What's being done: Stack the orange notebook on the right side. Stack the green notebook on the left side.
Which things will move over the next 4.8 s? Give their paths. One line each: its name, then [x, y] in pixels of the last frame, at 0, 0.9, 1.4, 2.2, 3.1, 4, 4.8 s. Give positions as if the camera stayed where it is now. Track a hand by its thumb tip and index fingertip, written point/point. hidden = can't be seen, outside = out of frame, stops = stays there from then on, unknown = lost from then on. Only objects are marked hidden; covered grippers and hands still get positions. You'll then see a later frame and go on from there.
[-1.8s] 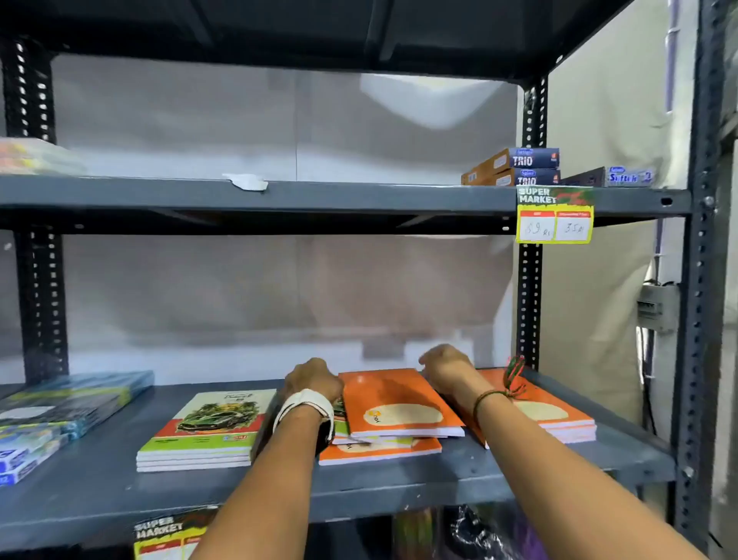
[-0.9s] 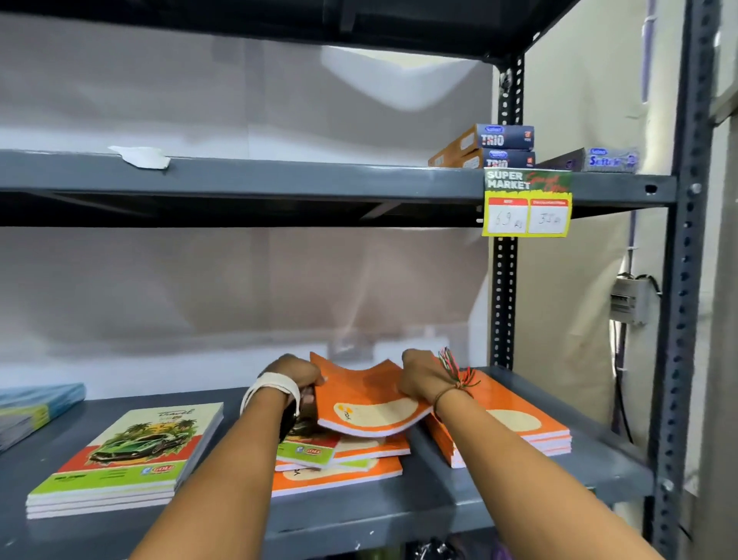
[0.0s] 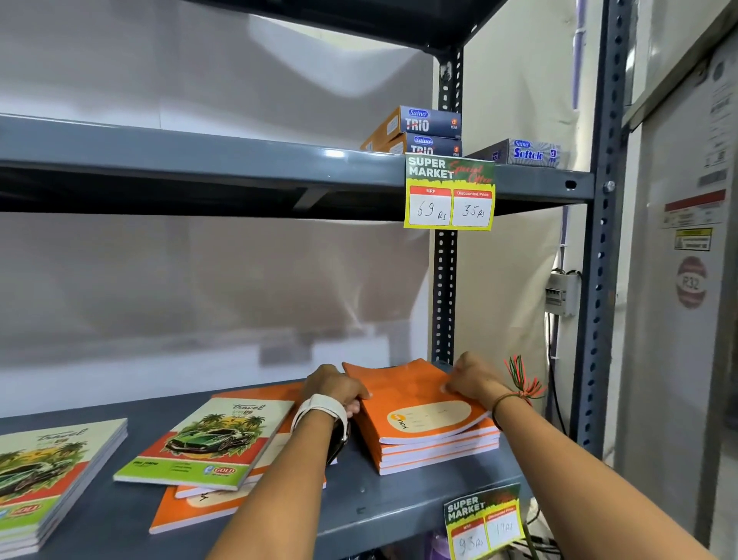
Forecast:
green notebook with car cover: [214, 439] [225, 437] [222, 431] [14, 465] [16, 471] stops
orange notebook: [280, 427] [280, 427] [280, 427] [280, 427] [280, 427] [258, 428] [403, 385]
left hand: [372, 395]/[358, 396] [176, 401]/[167, 399] [172, 405]/[165, 416] outside [87, 399]/[82, 392] [205, 414]/[193, 417] [351, 378]/[341, 380]
right hand: [443, 386]/[457, 373] [280, 406]/[290, 399] [259, 418]/[279, 410] [82, 440]/[106, 425] [187, 384]/[199, 393] [308, 392]/[320, 380] [428, 365]/[444, 359]

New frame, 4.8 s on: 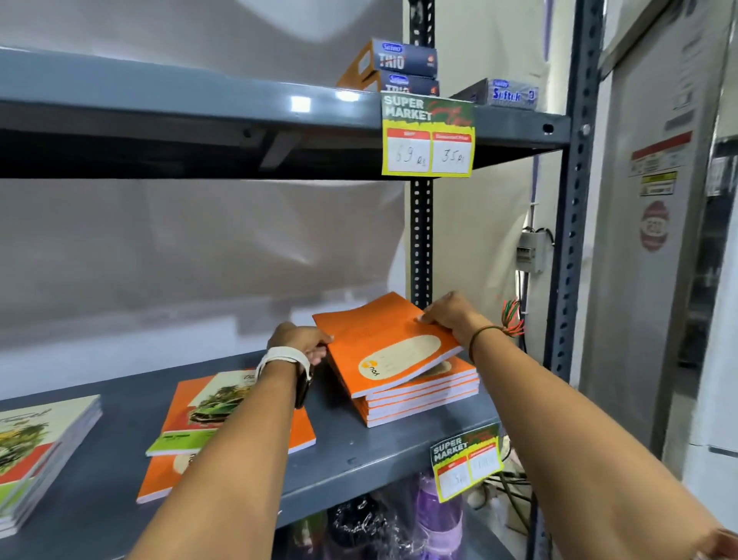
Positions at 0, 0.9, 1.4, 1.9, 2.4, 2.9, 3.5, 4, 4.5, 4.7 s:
green notebook with car cover: [213, 409] [213, 409] [213, 409] [217, 417] [220, 411] [207, 411] [33, 406] outside outside outside
left hand: [334, 340]/[324, 343] [345, 343]/[338, 350] [258, 351]/[254, 355] [182, 408]/[167, 414] [181, 418]/[164, 418] [179, 405]/[148, 408] outside outside outside [95, 365]/[88, 370]
right hand: [410, 323]/[425, 316] [421, 341]/[438, 335] [333, 323]/[344, 315] [255, 387]/[286, 379] [276, 392]/[294, 364] [257, 382]/[270, 371] [115, 396]/[131, 376] [42, 439]/[63, 411] [84, 405]/[93, 399] [186, 361]/[193, 364]

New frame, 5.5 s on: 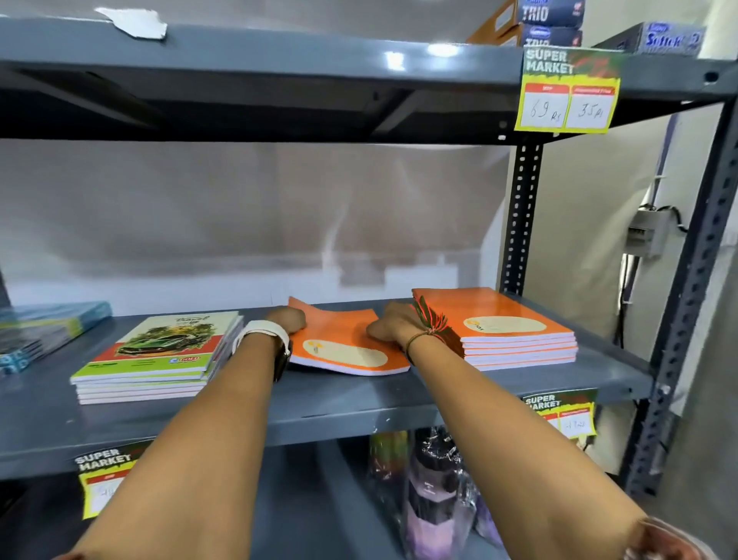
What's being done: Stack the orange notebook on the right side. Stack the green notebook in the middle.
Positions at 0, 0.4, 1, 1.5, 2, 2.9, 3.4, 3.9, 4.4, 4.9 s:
green notebook with car cover: [164, 343] [164, 343] [164, 343] [164, 343] [164, 343] [181, 338] [185, 340] [182, 339] [190, 338] [162, 339]
orange notebook: [343, 338] [363, 283] [476, 301] [475, 308] [497, 307] stops
left hand: [301, 320]/[296, 324] [324, 274]/[328, 278] [439, 296]/[430, 294] [440, 297]/[429, 307] [328, 251]/[333, 265] [108, 313]/[131, 327] [105, 298]/[157, 323] [94, 305]/[130, 328] [110, 310]/[146, 328] [124, 376]/[132, 368]
right hand: [376, 325]/[383, 326] [405, 281]/[411, 272] [522, 296]/[529, 284] [527, 305]/[531, 304] [400, 248]/[408, 270] [216, 295]/[223, 317] [204, 280]/[241, 314] [213, 291]/[208, 326] [213, 289]/[240, 322] [155, 384]/[193, 362]

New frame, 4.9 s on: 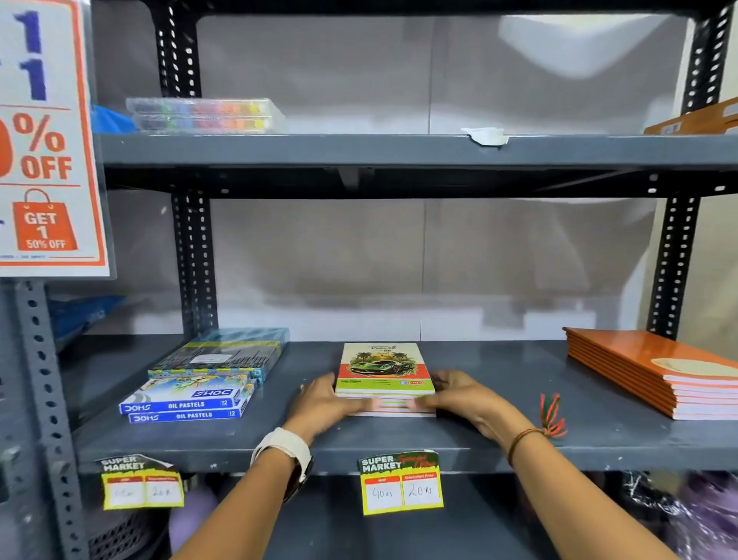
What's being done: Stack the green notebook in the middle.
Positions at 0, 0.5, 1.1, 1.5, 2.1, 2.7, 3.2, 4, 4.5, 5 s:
left hand: [380, 395]/[360, 389] [376, 417]/[361, 398] [375, 414]/[362, 394] [371, 397]/[358, 389] [371, 395]/[359, 392] [373, 401]/[361, 397] [353, 341]/[350, 354] [334, 328]/[337, 352] [406, 394]/[360, 337] [411, 412]/[368, 325]
right hand: [402, 404]/[406, 387] [419, 419]/[417, 394] [414, 416]/[414, 397] [413, 405]/[411, 396] [413, 401]/[415, 396] [414, 406]/[414, 395] [432, 341]/[419, 365] [425, 322]/[404, 352] [426, 316]/[415, 339] [407, 312]/[402, 336]

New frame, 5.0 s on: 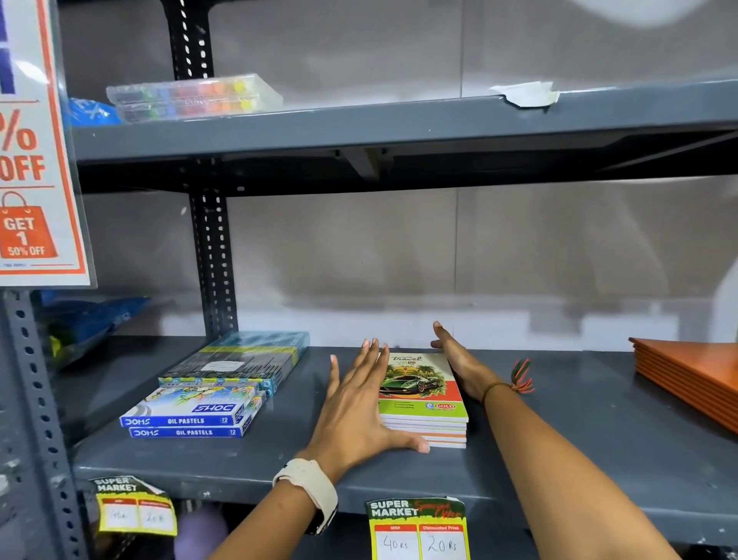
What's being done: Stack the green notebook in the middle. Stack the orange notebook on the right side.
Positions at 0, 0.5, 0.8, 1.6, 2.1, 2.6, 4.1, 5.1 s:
left hand: [433, 445]/[385, 336] [434, 446]/[380, 336] [434, 445]/[381, 338] [347, 334]/[360, 365] [347, 329]/[359, 363] [349, 335]/[362, 363] [388, 443]/[383, 417] [389, 336]/[371, 328]
right hand: [434, 319]/[429, 344] [434, 319]/[418, 354] [436, 317]/[421, 356] [459, 329]/[429, 367] [455, 331]/[430, 365] [462, 331]/[422, 374] [431, 447]/[439, 419] [475, 369]/[512, 368]

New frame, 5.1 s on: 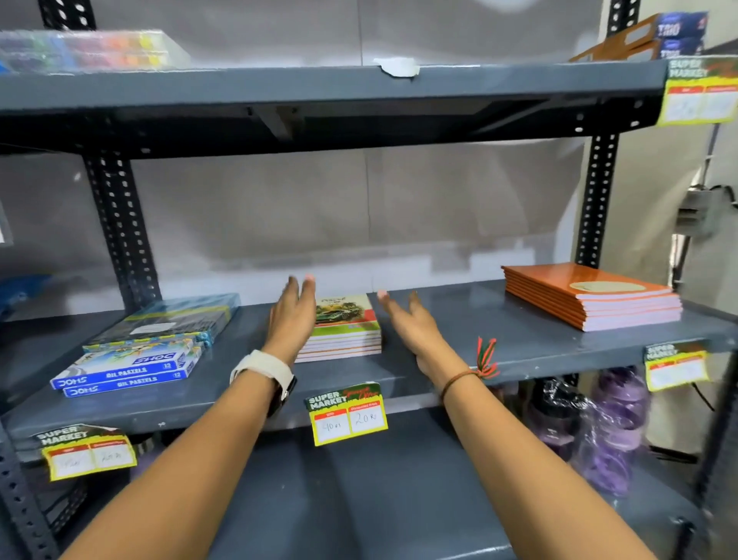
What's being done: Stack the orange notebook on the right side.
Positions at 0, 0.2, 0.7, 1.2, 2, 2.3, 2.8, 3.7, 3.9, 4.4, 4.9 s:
orange notebook: [585, 281] [585, 281] [585, 281] [585, 281] [575, 286] [575, 287] [593, 281] [611, 278] [611, 279] [603, 278] [603, 278]
left hand: [314, 271]/[298, 270] [363, 239]/[356, 239] [518, 249]/[512, 252] [526, 272]/[531, 278] [531, 269]/[546, 271] [529, 258]/[546, 266] [548, 263]/[575, 275] [640, 274]/[598, 284] [648, 329]/[588, 308] [626, 322]/[580, 312] [616, 323]/[585, 310]
right hand: [383, 289]/[413, 290] [446, 257]/[470, 261] [616, 233]/[618, 241] [659, 237]/[637, 257] [601, 242]/[579, 270] [605, 238]/[583, 265] [632, 242]/[600, 273] [648, 281]/[638, 289] [663, 324]/[645, 307] [655, 328]/[642, 311] [652, 327]/[639, 307]

